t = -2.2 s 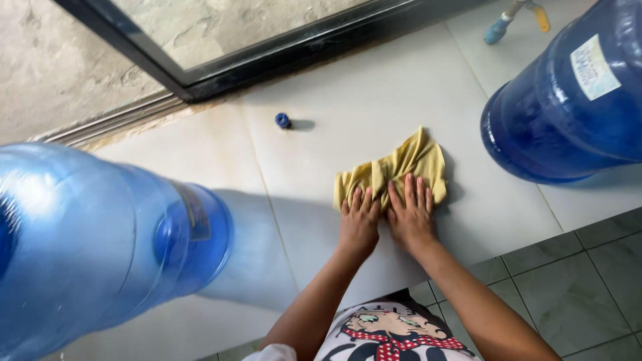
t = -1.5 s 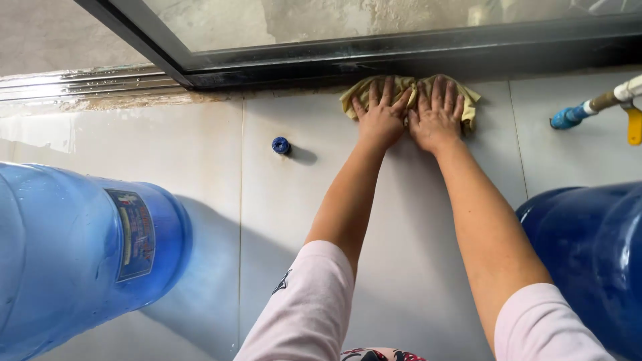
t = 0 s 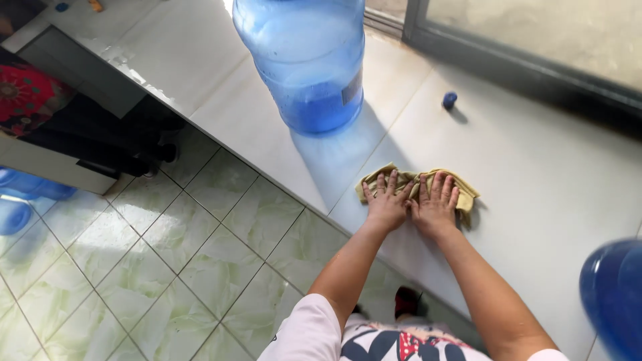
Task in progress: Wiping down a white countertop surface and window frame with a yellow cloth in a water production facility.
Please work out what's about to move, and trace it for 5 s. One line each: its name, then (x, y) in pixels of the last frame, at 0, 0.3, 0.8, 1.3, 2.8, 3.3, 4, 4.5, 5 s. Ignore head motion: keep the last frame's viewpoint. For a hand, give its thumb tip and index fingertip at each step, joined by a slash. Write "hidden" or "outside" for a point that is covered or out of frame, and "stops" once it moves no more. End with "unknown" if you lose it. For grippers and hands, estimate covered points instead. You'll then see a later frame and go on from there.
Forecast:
yellow cloth: (415, 187) (409, 155) (379, 190) (342, 171) (430, 246) (480, 288) outside outside outside
left hand: (410, 202)/(412, 183) (405, 167)/(403, 149) (370, 225)/(364, 211) (327, 190)/(324, 173) (432, 276)/(421, 257) (482, 325)/(479, 311) outside outside outside
right hand: (409, 201)/(424, 174) (405, 166)/(413, 139) (375, 219)/(367, 191) (335, 192)/(335, 165) (443, 285)/(432, 255) (493, 328)/(489, 300) outside outside outside

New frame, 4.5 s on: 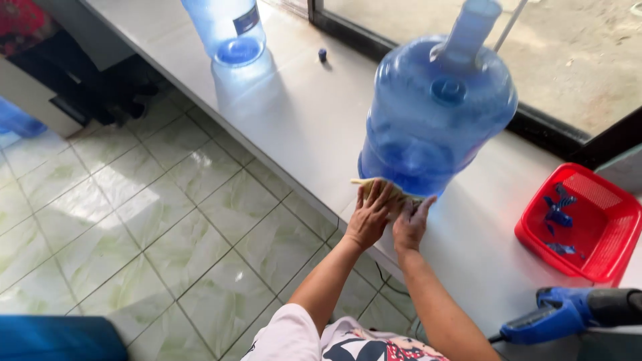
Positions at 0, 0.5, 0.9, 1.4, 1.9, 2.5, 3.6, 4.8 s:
yellow cloth: (391, 193) (391, 204) (422, 242) (478, 193) (498, 153) (473, 224) (394, 251) (266, 134)
left hand: (389, 215)/(397, 192) (394, 232)/(404, 206) (409, 262)/(420, 242) (470, 197)/(478, 187) (501, 157)/(507, 147) (460, 239)/(466, 226) (386, 271)/(388, 253) (267, 146)/(268, 134)
right hand: (411, 200)/(435, 195) (415, 210)/(438, 202) (410, 265)/(423, 244) (472, 206)/(482, 187) (501, 170)/(508, 154) (462, 247)/(472, 229) (393, 277)/(392, 254) (265, 152)/(264, 131)

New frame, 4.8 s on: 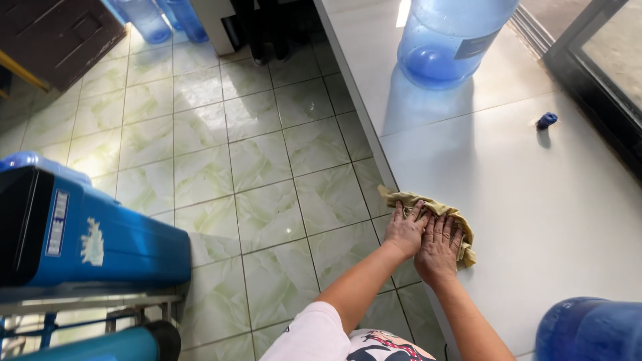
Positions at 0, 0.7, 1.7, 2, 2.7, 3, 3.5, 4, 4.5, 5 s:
yellow cloth: (431, 215) (470, 140) (456, 187) (428, 204) (548, 115) (544, 127) (436, 179) (382, 187) (409, 290) outside
left hand: (423, 227)/(430, 211) (469, 155)/(477, 139) (430, 198)/(442, 185) (397, 215)/(412, 200) (538, 118)/(548, 109) (530, 135)/(542, 124) (415, 191)/(426, 178) (361, 203)/(375, 188) (372, 299)/(380, 301) outside
right hand: (420, 240)/(435, 215) (460, 161)/(477, 141) (429, 205)/(446, 188) (396, 217)/(414, 202) (530, 133)/(552, 110) (530, 149)/(544, 128) (409, 194)/(426, 180) (365, 210)/(369, 194) (389, 324)/(389, 316) outside

